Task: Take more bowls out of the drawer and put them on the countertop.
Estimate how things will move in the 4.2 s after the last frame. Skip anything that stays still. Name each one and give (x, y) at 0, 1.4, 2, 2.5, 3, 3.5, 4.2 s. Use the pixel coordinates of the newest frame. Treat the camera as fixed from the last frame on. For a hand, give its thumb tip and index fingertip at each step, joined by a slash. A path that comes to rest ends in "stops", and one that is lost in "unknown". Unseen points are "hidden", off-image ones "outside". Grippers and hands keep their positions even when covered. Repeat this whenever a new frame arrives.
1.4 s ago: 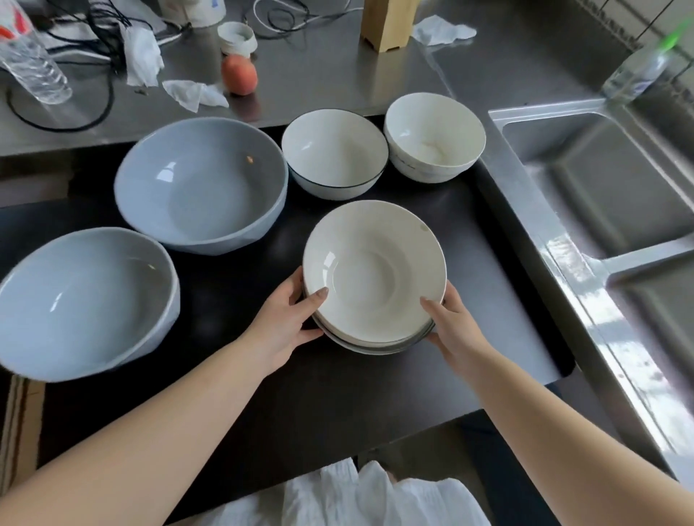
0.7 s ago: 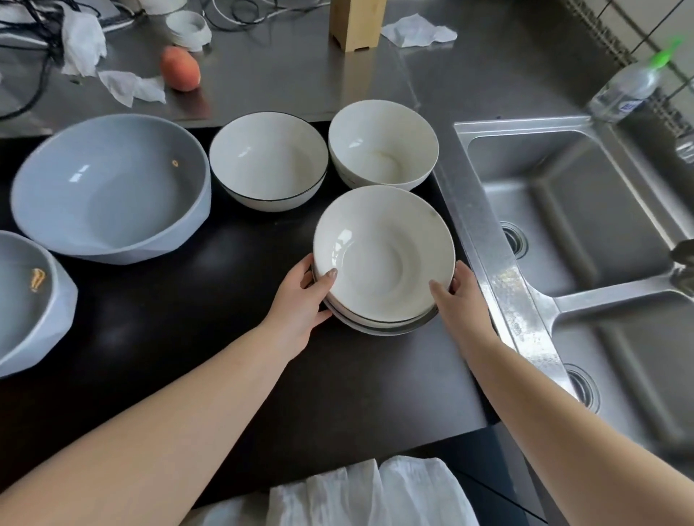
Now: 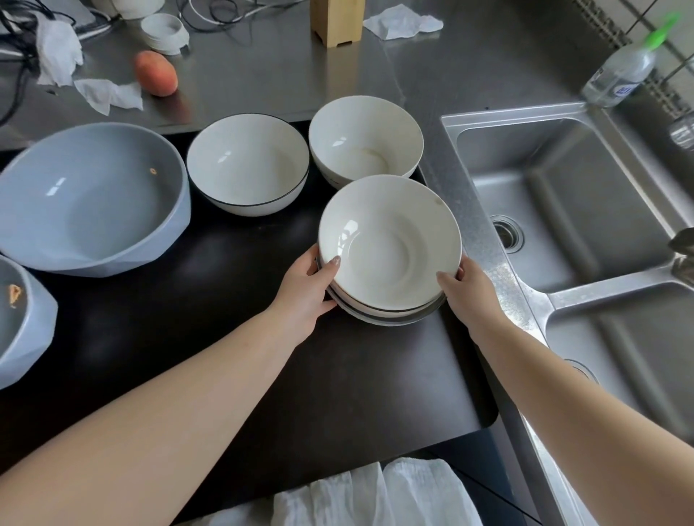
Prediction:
wide white bowl with printed side: (389, 243) (199, 274) (214, 276) (213, 270) (112, 291) outside (40, 401)
plain white bowl: (386, 313) (248, 347) (257, 345) (257, 268) stops
blue-rimmed floral bowl: (387, 322) (397, 255) stops
left hand: (339, 263)/(334, 242) (162, 313)/(171, 273) (179, 307)/(189, 269) (177, 297)/(181, 247) (84, 328)/(70, 269) outside (34, 425)/(23, 378)
right hand: (441, 274)/(439, 270) (298, 300)/(301, 307) (298, 313)/(299, 316) (297, 302)/(290, 272) (253, 314)/(241, 263) (158, 421)/(136, 366) (173, 388)/(186, 351)

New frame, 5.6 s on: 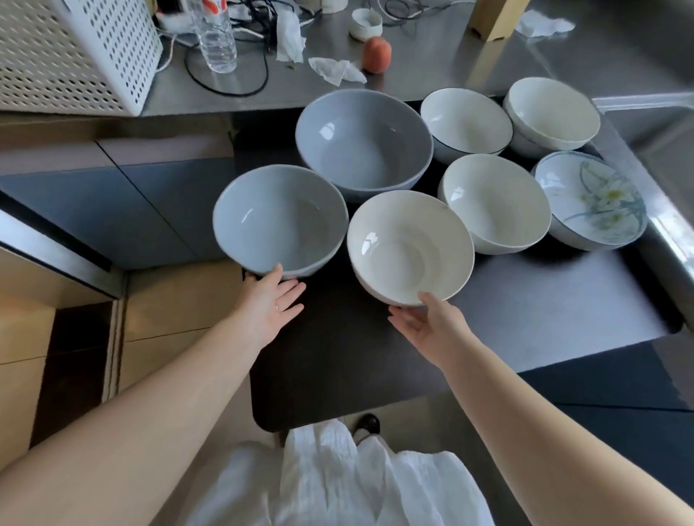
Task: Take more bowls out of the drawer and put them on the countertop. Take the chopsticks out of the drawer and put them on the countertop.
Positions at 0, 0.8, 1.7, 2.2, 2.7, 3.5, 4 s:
wide white bowl with printed side: (411, 248) (402, 231) stops
left hand: (281, 267)/(278, 267) (344, 311)/(352, 311) outside outside outside outside outside
right hand: (414, 298)/(412, 295) (414, 317)/(419, 328) outside outside outside outside outside

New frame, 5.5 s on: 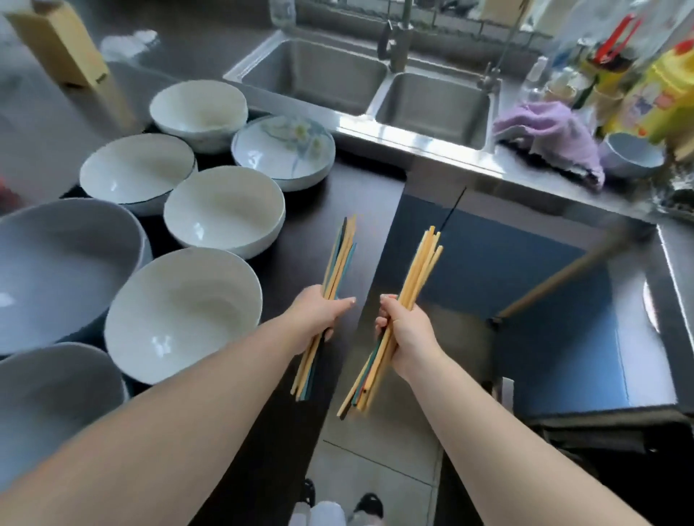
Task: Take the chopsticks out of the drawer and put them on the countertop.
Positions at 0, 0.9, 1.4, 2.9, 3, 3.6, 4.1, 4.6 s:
bunch of wooden and blue chopsticks: (325, 308) (310, 249) (305, 246) (292, 237) stops
bunch of mostly wooden chopsticks: (395, 320) (337, 253) (337, 252) (327, 245) (327, 245) (320, 243) stops
left hand: (356, 296)/(342, 301) (316, 243)/(303, 236) (312, 244)/(296, 227) (326, 249)/(314, 228) (326, 249)/(315, 227) (449, 333)/(457, 309) (562, 456)/(562, 438) (527, 480)/(523, 452)
right hand: (382, 299)/(380, 300) (328, 239)/(330, 240) (331, 237)/(338, 227) (333, 266)/(327, 240) (336, 263)/(331, 236) (497, 393)/(504, 370) outside (529, 513)/(534, 514)

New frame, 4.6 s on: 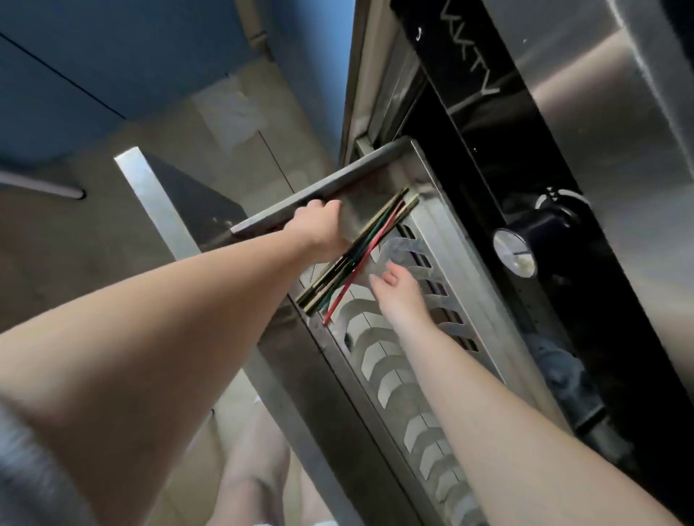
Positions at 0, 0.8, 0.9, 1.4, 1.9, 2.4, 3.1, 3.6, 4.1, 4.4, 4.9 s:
bunch of wooden, black and red chopsticks: (349, 253) (363, 229) (362, 229) (362, 234) (362, 228) (344, 246) outside hidden outside outside outside
bunch of green, red and wooden chopsticks: (363, 261) (367, 250) (366, 251) (371, 245) (371, 243) (381, 249) (129, 66) hidden outside outside outside
left hand: (350, 244)/(337, 209) (349, 241)/(344, 208) (347, 238)/(345, 213) (354, 237)/(351, 223) (355, 229)/(351, 228) (343, 244)/(344, 250) outside/(1, 224) unknown
right hand: (373, 274)/(387, 261) (362, 250)/(371, 238) (366, 249)/(376, 238) (364, 239)/(371, 240) (369, 232)/(372, 241) (385, 228)/(393, 236) (55, 44)/outside unknown

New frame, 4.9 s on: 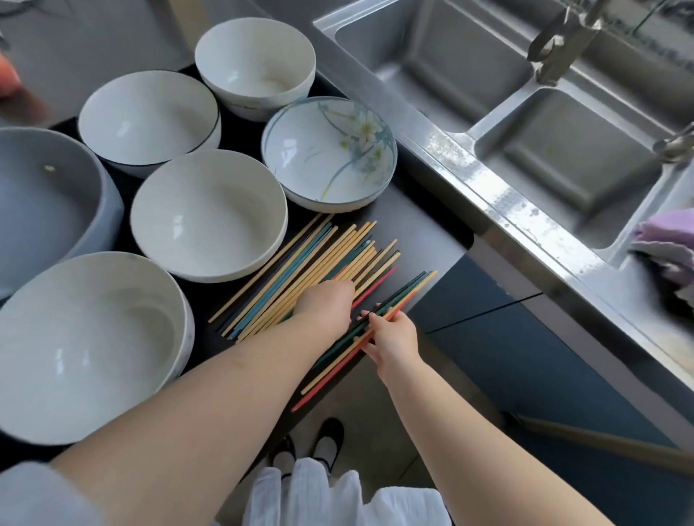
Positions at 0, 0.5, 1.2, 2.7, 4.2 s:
bunch of wooden, black and red chopsticks: (340, 304) (341, 309) (343, 306) (328, 318) (328, 318)
bunch of green, red and wooden chopsticks: (365, 336) (362, 332) (371, 315) (341, 332) (341, 332)
left hand: (348, 310)/(347, 292) (342, 318)/(343, 296) (324, 375)/(353, 333) (339, 362)/(292, 329) (343, 347)/(273, 321)
right hand: (371, 313)/(372, 312) (370, 312)/(372, 304) (371, 326)/(386, 308) (390, 304)/(364, 253) (376, 315)/(339, 271)

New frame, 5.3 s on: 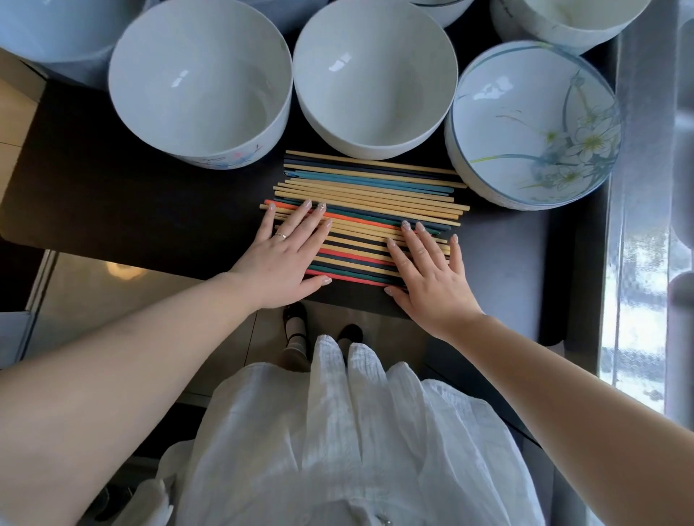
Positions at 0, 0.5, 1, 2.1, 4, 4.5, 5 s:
left hand: (331, 273)/(327, 214) (328, 274)/(339, 228) (340, 183)/(348, 167) (161, 166)/(160, 162) outside unknown
right hand: (387, 285)/(392, 240) (393, 289)/(389, 248) (398, 217)/(418, 177) (209, 244)/(262, 230) outside outside outside

